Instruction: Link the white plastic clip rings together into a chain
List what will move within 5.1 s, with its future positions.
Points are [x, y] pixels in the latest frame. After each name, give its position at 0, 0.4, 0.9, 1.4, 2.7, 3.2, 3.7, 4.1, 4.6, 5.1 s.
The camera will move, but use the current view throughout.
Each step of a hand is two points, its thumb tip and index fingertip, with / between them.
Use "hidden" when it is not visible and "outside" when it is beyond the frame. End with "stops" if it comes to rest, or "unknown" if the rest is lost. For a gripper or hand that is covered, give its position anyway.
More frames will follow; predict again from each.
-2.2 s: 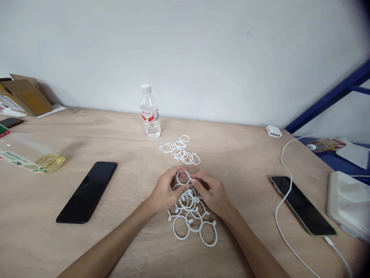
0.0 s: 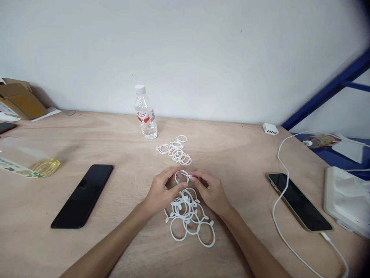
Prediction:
white plastic clip ring: hidden hidden hidden [191, 162] [187, 172] [179, 174] [181, 176] [180, 176] [177, 175] [180, 178]
left hand: [187, 183]/[184, 170] [186, 181]/[185, 178] [185, 184]/[187, 173] [185, 180]/[187, 167] [184, 176]/[189, 170] [178, 171]/[183, 178] [186, 181]/[184, 170] [186, 183]/[183, 170] [182, 181]/[182, 169] [181, 185]/[186, 169]
right hand: [191, 177]/[187, 176] [191, 178]/[188, 180] [187, 160]/[189, 160] [193, 160]/[193, 165] [191, 174]/[191, 179] [187, 174]/[183, 163] [188, 170]/[186, 168] [188, 172]/[186, 170] [184, 172]/[183, 175] [192, 169]/[191, 167]

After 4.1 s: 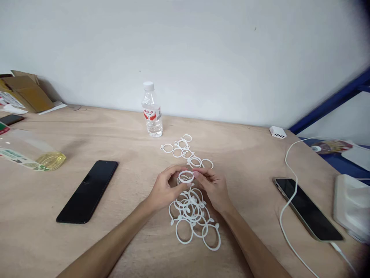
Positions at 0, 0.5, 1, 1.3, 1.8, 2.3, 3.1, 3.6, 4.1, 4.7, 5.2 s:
white plastic clip ring: [194, 161] [194, 161] [194, 161] [194, 161] [196, 165] [189, 168] [187, 170] [183, 175] [186, 179] [180, 183] hidden
white plastic clip ring: [196, 162] [196, 162] [196, 162] [196, 162] [198, 164] [196, 164] [195, 166] [195, 166] [195, 166] [195, 164] [187, 173]
left hand: [192, 184]/[189, 170] [188, 181]/[188, 170] [187, 186]/[192, 169] [194, 186]/[197, 186] [187, 175]/[190, 184] [189, 177]/[191, 165] [190, 176]/[194, 170] [187, 177]/[188, 166] [190, 180]/[195, 175] [186, 175]/[189, 170] [190, 180]/[190, 164]
right hand: [195, 172]/[192, 171] [191, 173]/[189, 176] [198, 169]/[197, 168] [197, 170]/[195, 169] [202, 166]/[200, 168] [196, 170]/[195, 173] [192, 177]/[188, 182] [193, 176]/[189, 165] [194, 175]/[190, 176] [197, 171]/[192, 170] [193, 176]/[190, 177]

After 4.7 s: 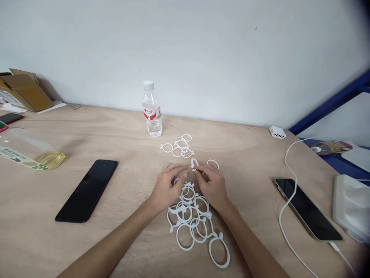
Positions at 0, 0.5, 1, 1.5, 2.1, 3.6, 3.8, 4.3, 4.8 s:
white plastic clip ring: [194, 164] [187, 172] [188, 175] [187, 179] [184, 186] hidden hidden hidden hidden
white plastic clip ring: [213, 164] [213, 164] [213, 164] [213, 164] [209, 166] [186, 174] [186, 173] hidden hidden
white plastic clip ring: [177, 152] [177, 152] [177, 152] [177, 152] [177, 152] [177, 152] [177, 152] [177, 152] [180, 162]
left hand: [185, 175]/[189, 169] [189, 179]/[189, 163] [190, 179]/[192, 175] [192, 180]/[192, 180] [182, 186]/[193, 182] [188, 176]/[189, 178] [188, 176]/[189, 174] [181, 178]/[189, 171] [183, 170]/[174, 154]
right hand: [197, 170]/[192, 170] [193, 176]/[190, 176] [196, 172]/[191, 174] [197, 172]/[194, 181] [208, 170]/[204, 162] [193, 171]/[191, 171] [193, 171]/[190, 169] [184, 155]/[186, 147] [186, 165]/[185, 163]

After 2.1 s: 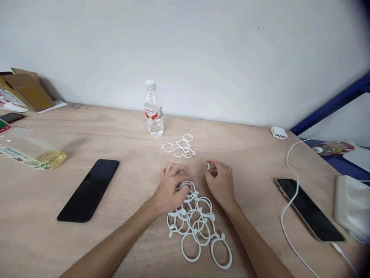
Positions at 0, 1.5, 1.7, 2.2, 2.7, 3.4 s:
white plastic clip ring: [210, 166] [188, 174] [188, 173] hidden hidden hidden
white plastic clip ring: [179, 152] [179, 152] [179, 152] [179, 152] [181, 162] [183, 170]
left hand: [183, 186]/[195, 183] [190, 176]/[190, 179] [190, 176]/[191, 174] [183, 178]/[190, 171] [184, 170]/[176, 154] [187, 174]/[186, 164]
right hand: [209, 170]/[206, 162] [195, 171]/[192, 171] [195, 171]/[191, 169] [185, 155]/[187, 147] [188, 166]/[187, 163] [192, 172]/[189, 174]

